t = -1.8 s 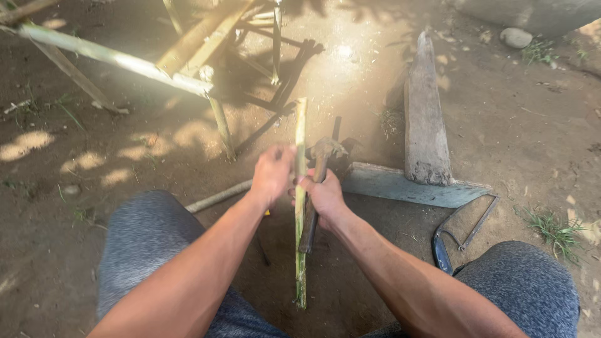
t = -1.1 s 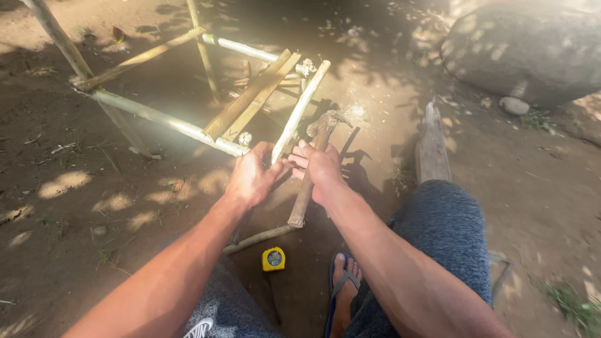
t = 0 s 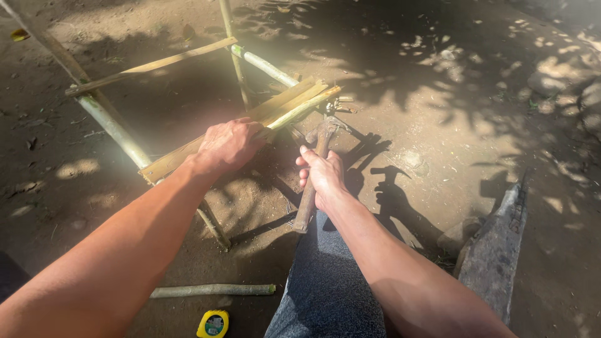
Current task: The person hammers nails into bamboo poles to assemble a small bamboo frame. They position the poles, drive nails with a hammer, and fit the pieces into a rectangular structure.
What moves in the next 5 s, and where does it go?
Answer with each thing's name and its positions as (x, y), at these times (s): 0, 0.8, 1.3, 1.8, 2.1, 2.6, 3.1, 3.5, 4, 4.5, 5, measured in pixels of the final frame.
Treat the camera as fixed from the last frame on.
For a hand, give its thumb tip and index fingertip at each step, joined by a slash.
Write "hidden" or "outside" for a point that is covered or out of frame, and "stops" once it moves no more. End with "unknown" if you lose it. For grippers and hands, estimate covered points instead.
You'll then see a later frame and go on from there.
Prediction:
claw hammer: (316, 172) (300, 141) (295, 140) (295, 139) (294, 141) (278, 187) (241, 192) (244, 164) (239, 167) (245, 170) (237, 189)
peeled green-white pole: (272, 126) (274, 134) (265, 136) (262, 135) (259, 137) (254, 139) stops
left hand: (263, 141)/(260, 132) (164, 173)/(173, 157) (194, 191)/(185, 178) (192, 191)/(185, 178) (189, 195)/(182, 183) (188, 194)/(180, 182) (191, 193)/(183, 181) (190, 195)/(183, 183) (190, 194)/(183, 185) (191, 196)/(182, 182) (190, 199)/(179, 187)
right hand: (303, 147)/(309, 151) (280, 117)/(286, 123) (280, 115)/(288, 125) (277, 113)/(278, 122) (276, 114)/(284, 129) (254, 171)/(257, 171) (203, 174)/(209, 169) (207, 154)/(215, 157) (193, 158)/(209, 166) (205, 159)/(221, 166) (191, 178)/(203, 169)

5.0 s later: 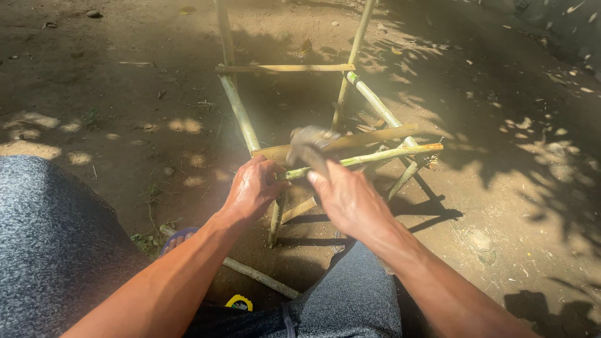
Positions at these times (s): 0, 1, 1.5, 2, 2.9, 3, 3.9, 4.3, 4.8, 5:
claw hammer: (340, 192) (341, 205) (336, 205) (337, 204) (384, 216) (377, 215) (377, 186) (399, 177) (394, 156) (391, 157)
peeled green-white pole: (359, 161) (358, 159) (354, 157) (356, 156) (358, 153) (354, 152) (331, 156) (340, 148) (337, 144) (334, 144)
left hand: (286, 189)/(280, 176) (285, 193)/(276, 179) (281, 185)/(279, 172) (287, 183)/(280, 172) (330, 168)/(320, 165) (326, 165)/(319, 161) (311, 172)/(313, 163) (339, 159)/(341, 137) (382, 143)/(376, 127) (377, 139)/(374, 126)
right hand: (310, 169)/(316, 167) (313, 182)/(321, 184) (312, 176)/(317, 191) (313, 176)/(321, 191) (368, 187)/(371, 199) (366, 187)/(368, 197) (380, 159)/(378, 168) (394, 160)/(391, 164) (389, 148)/(401, 142) (388, 149)/(406, 141)

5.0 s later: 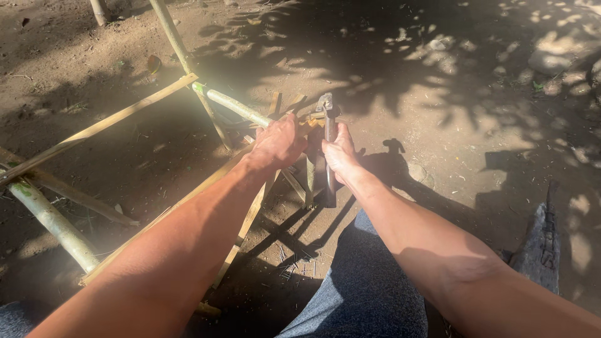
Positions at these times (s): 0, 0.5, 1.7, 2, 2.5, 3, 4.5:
claw hammer: (330, 147) (324, 153) (323, 155) (322, 156) (331, 162) (353, 117) (347, 160)
peeled green-white pole: (258, 174) (258, 173) (251, 184) (249, 186) (246, 188) hidden (240, 192)
left hand: (304, 143)/(292, 126) (299, 145)/(288, 130) (301, 145)/(292, 134) (304, 147)/(291, 136) (304, 145)/(289, 140) (292, 146)/(289, 143) (294, 150)/(293, 147)
right hand: (322, 141)/(336, 120) (323, 155)/(329, 131) (321, 160)/(320, 136) (319, 159)/(321, 136) (316, 152)/(321, 141) (327, 93)/(338, 113) (321, 121)/(335, 118)

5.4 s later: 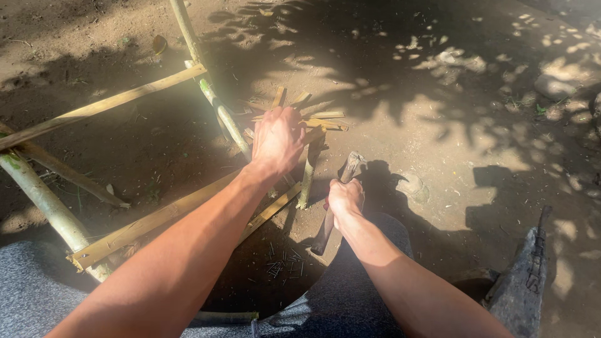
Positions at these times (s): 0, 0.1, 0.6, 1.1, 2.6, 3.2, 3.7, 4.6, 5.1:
claw hammer: (336, 202) (337, 207) (347, 205) (340, 194) (322, 168) (324, 168) (326, 168) stops
peeled green-white pole: (239, 192) (226, 201) (236, 186) stops
bamboo chair frame: (105, 104) (105, 104) (105, 104) (167, 87) (156, 90) (156, 92) (160, 89) stops
left hand: (302, 128)/(295, 120) (316, 153)/(309, 141) (278, 173)/(276, 178) (290, 160)/(293, 163) (291, 140)/(295, 137) (277, 127)/(300, 133) (284, 125)/(306, 133) (281, 119)/(287, 123) (288, 124)/(282, 115)
right hand: (335, 179)/(338, 183) (331, 184)/(334, 190) (337, 192)/(339, 194) (329, 179)/(348, 173) (313, 153)/(336, 141) (313, 154)/(336, 140) (315, 154)/(332, 144) (321, 150)/(324, 149) (319, 147)/(325, 143)

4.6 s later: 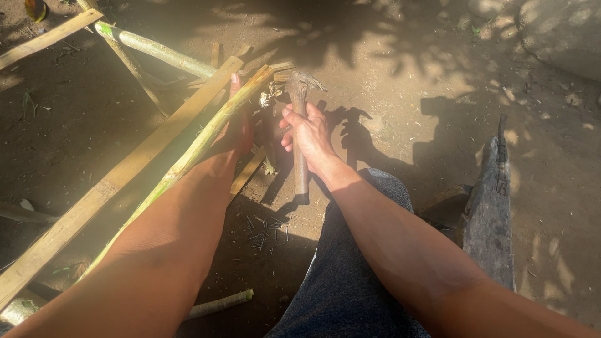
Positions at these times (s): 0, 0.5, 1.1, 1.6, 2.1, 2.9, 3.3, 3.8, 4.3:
claw hammer: (300, 131) (299, 130) (297, 132) (298, 132) (295, 137) (294, 139) (298, 150) (309, 199) (286, 229)
bamboo chair frame: (33, 47) (36, 41) (29, 57) (28, 60) (12, 70) (8, 71) outside stops
wide split bamboo slat: (117, 178) (117, 178) (117, 178) (117, 178) (161, 171) (174, 169) (180, 171) (180, 139) (180, 139)
left hand: (231, 77)/(240, 81) (241, 82)/(231, 71) (255, 98)/(265, 105) (261, 97)/(274, 112) (245, 81)/(244, 71) (236, 107)/(252, 98) (241, 90)/(253, 68) (173, 107)/(147, 90) outside
right hand: (286, 110)/(289, 108) (283, 107)/(289, 102) (275, 114)/(310, 97) (278, 114)/(300, 101) (279, 117)/(297, 98) (271, 117)/(297, 106) (279, 123)/(292, 119) (300, 187)/(304, 190) (275, 50)/(282, 68)

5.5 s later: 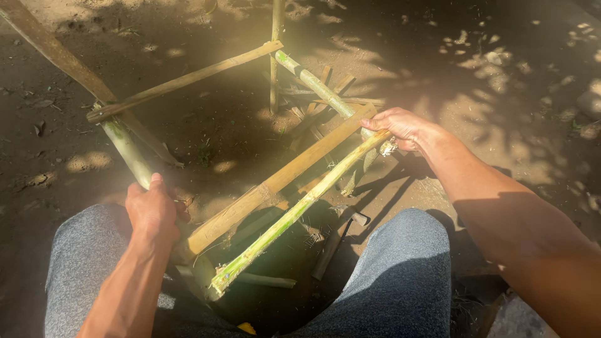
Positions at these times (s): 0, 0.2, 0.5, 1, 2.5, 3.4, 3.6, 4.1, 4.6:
peeled green-white pole: (300, 207) (300, 216) (313, 219) (334, 256) outside outside outside outside outside
bamboo chair frame: (190, 79) (196, 97) (200, 81) (276, 34) outside outside outside outside outside
wide split bamboo slat: (277, 181) (281, 188) (296, 187) (380, 224) outside outside outside outside outside
left hand: (155, 173)/(159, 181) (159, 181)/(165, 188) (158, 180)/(161, 184) (199, 155)/(200, 160) outside outside outside outside outside
right hand: (366, 124)/(365, 132) (366, 129)/(365, 136) (382, 133)/(381, 143) (481, 192)/(457, 199) unknown

